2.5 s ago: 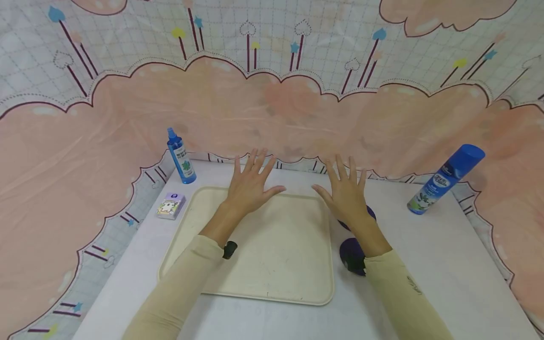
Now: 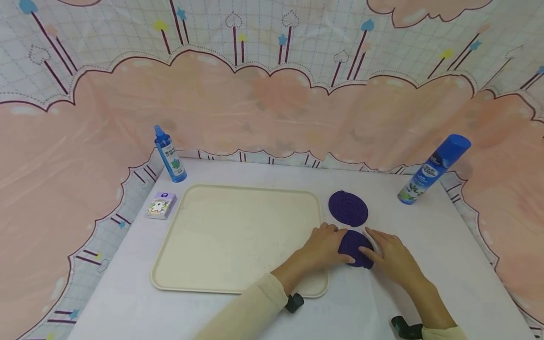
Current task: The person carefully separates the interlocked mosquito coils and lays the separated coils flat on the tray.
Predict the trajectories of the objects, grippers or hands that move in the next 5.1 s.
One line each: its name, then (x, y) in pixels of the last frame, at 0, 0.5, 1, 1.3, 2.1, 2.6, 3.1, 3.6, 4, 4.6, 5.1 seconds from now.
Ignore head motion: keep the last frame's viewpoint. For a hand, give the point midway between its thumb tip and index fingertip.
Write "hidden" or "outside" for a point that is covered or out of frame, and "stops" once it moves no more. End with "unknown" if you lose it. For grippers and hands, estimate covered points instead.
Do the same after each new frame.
small purple spiral mosquito coil: (355, 249) (357, 249) (357, 249) (357, 249) (355, 246) (345, 238) (333, 216) (309, 194) (289, 176) (272, 156) (273, 168)
small purple spiral mosquito coil: (356, 249) (358, 249) (358, 249) (358, 250) (356, 246) (346, 238) (334, 216) (310, 193) (291, 176) (273, 156) (275, 168)
left hand: (344, 245) (337, 252) (337, 252) (336, 251) (336, 246) (328, 234) (316, 215) (293, 193) (273, 178) (255, 161) (255, 170)
right hand: (356, 238) (354, 245) (355, 247) (358, 247) (358, 242) (350, 232) (339, 214) (317, 195) (301, 177) (287, 160) (286, 170)

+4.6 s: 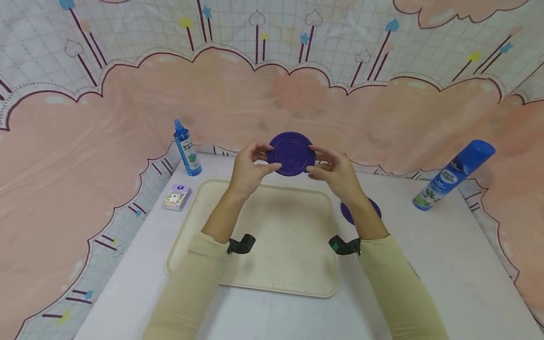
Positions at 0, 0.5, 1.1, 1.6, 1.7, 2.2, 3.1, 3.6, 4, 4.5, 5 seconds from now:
small purple spiral mosquito coil: (291, 154) (291, 166) (293, 170) (294, 172) (294, 173) (293, 176) (293, 178) (294, 180) (294, 182) stops
small purple spiral mosquito coil: (292, 154) (292, 166) (294, 170) (295, 171) (295, 172) (294, 175) (295, 177) (296, 179) (296, 180) (295, 182) (299, 179)
left hand: (271, 158) (271, 167) (272, 174) (274, 176) (274, 177) (273, 177) (273, 177) (271, 175) (271, 178) stops
right hand: (303, 158) (301, 169) (303, 170) (305, 173) (305, 173) (306, 176) (305, 179) stops

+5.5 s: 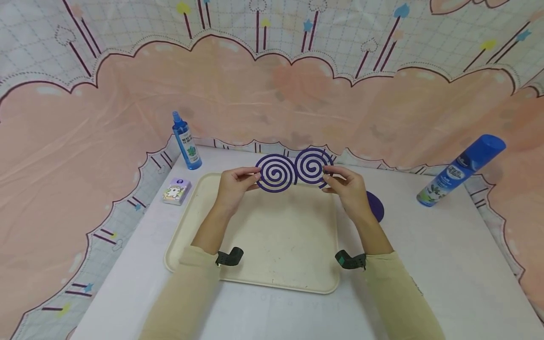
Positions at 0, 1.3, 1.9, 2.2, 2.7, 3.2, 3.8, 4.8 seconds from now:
small purple spiral mosquito coil: (276, 173) (242, 194) (244, 196) stops
small purple spiral mosquito coil: (314, 166) (301, 198) (298, 199) (298, 199) (297, 201) stops
left hand: (254, 172) (224, 192) (224, 198) (224, 200) (224, 199) (223, 200) (235, 190) (313, 196)
right hand: (318, 172) (303, 202) (301, 204) (301, 204) (302, 203) (301, 203) (317, 192) (377, 203)

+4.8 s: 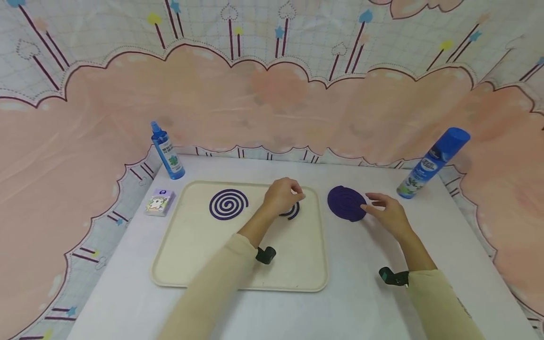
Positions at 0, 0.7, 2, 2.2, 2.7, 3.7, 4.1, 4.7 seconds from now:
large purple spiral mosquito coil: (347, 203) (348, 204) (347, 199) (343, 197) (330, 188) (299, 170) (282, 163) (275, 170)
large purple spiral mosquito coil: (348, 203) (348, 204) (348, 199) (344, 197) (331, 188) (300, 170) (283, 162) (276, 170)
left hand: (297, 196) (330, 195) (325, 198) (321, 196) (307, 186) (275, 162) (256, 157) (250, 167)
right hand: (358, 199) (357, 204) (355, 197) (351, 194) (339, 184) (312, 167) (298, 160) (289, 170)

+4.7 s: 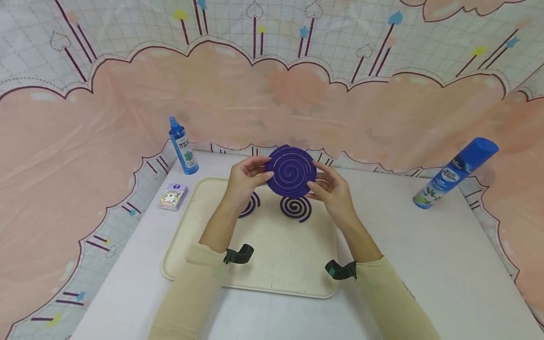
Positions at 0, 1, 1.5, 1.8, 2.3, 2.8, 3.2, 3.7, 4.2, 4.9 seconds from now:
large purple spiral mosquito coil: (291, 172) (294, 200) (299, 188) (299, 183) (296, 181) (295, 182) (294, 184) (292, 189) stops
large purple spiral mosquito coil: (292, 172) (295, 200) (299, 188) (300, 183) (297, 181) (296, 181) (296, 181) (296, 184) stops
left hand: (266, 167) (280, 187) (276, 190) (273, 190) (267, 184) (264, 180) (266, 179) (266, 177) (266, 181) (268, 186)
right hand: (305, 172) (300, 184) (309, 177) (311, 176) (312, 178) (312, 180) (312, 182) (310, 186) stops

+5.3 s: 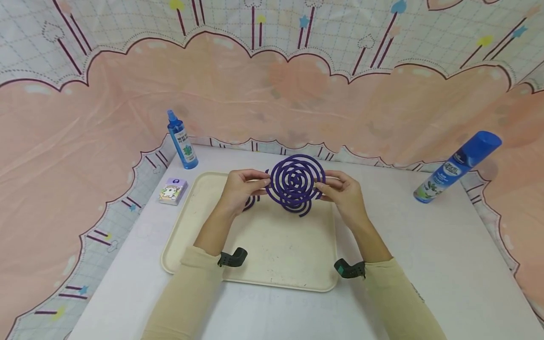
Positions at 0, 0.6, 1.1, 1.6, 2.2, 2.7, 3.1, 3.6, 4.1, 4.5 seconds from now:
large purple spiral mosquito coil: (288, 183) (272, 182) (249, 179) (234, 195) (240, 229) (237, 241) stops
large purple spiral mosquito coil: (301, 178) (314, 175) (321, 178) (325, 194) (303, 231) (297, 242) (293, 243) stops
left hand: (263, 178) (247, 179) (222, 180) (209, 193) (215, 223) (215, 236) (215, 239) stops
right hand: (313, 179) (328, 177) (335, 179) (331, 200) (311, 232) (305, 245) (301, 247) stops

